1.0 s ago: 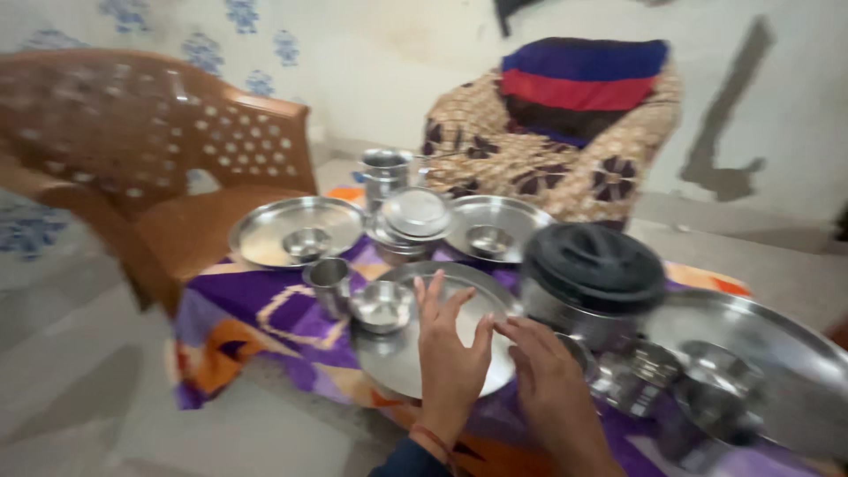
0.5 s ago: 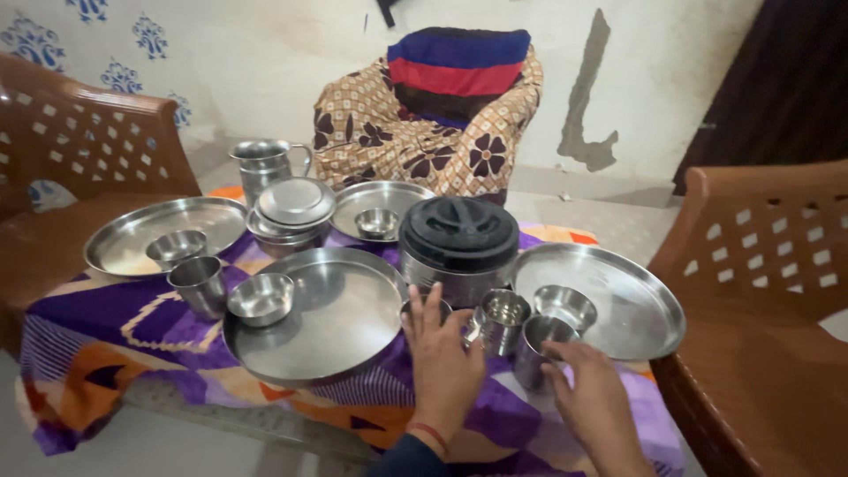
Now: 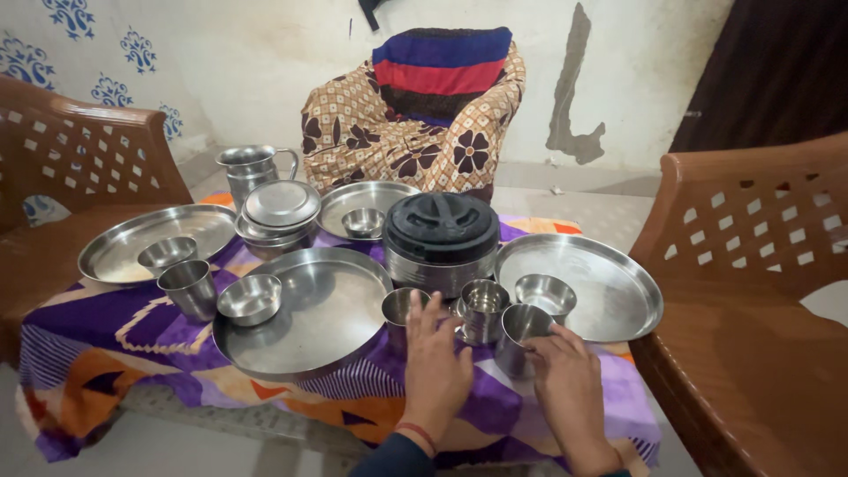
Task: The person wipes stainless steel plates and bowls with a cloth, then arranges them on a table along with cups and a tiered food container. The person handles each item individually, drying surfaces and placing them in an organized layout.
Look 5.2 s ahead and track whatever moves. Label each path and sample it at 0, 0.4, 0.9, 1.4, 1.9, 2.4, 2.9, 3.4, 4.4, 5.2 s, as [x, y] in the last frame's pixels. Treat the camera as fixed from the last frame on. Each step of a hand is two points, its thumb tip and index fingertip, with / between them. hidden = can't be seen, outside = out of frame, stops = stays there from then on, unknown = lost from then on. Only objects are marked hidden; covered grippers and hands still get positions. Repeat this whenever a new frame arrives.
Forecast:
plain steel cup: [522, 339] [555, 270] [557, 166] [544, 179] [552, 198] [559, 207] [558, 226] [553, 210] stops
ribbed steel cup: [482, 311] [482, 311] [482, 311] hidden hidden hidden hidden hidden [509, 223] [340, 125]
small steel bowl: [545, 297] [549, 289] [556, 278] [550, 245] [550, 236] stops
large steel plate: [579, 286] [579, 286] [579, 286] [579, 286] [574, 315] [573, 316] [580, 284] stops
left hand: [468, 349]/[463, 319] [564, 295]/[562, 234] [558, 178]/[544, 136] [545, 190]/[541, 166] [556, 207]/[550, 180] [564, 218]/[560, 190] [556, 235]/[557, 212] [549, 216]/[551, 205] [506, 205]/[508, 200] [366, 154]/[331, 124]
right hand: [534, 356]/[528, 346] [575, 292]/[561, 283] [563, 281]/[559, 279] [573, 271]/[568, 263] [650, 311]/[654, 307] [640, 311]/[646, 310] [568, 235]/[560, 218] [546, 226]/[548, 207] [556, 246]/[535, 249] [391, 180]/[389, 183]

